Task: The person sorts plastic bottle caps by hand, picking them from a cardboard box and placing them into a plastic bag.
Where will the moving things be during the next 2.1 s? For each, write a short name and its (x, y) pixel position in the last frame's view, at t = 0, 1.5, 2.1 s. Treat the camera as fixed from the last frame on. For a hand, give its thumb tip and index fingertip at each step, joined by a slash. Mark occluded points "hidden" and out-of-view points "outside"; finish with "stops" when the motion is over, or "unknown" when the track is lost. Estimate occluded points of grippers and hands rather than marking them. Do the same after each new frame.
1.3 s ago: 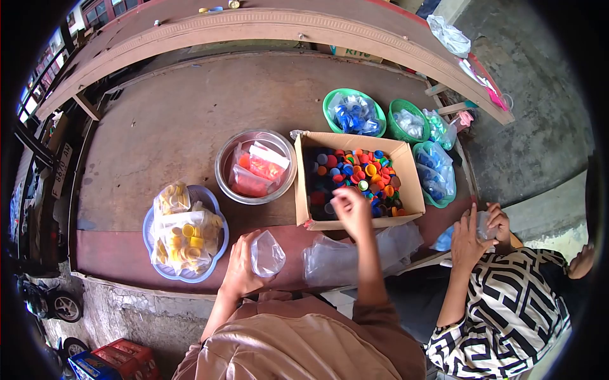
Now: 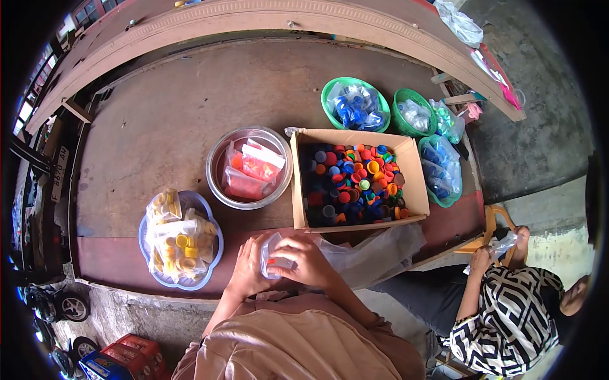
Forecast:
right hand: (276, 264)/(277, 251) (323, 198)/(318, 181) (348, 171)/(347, 167)

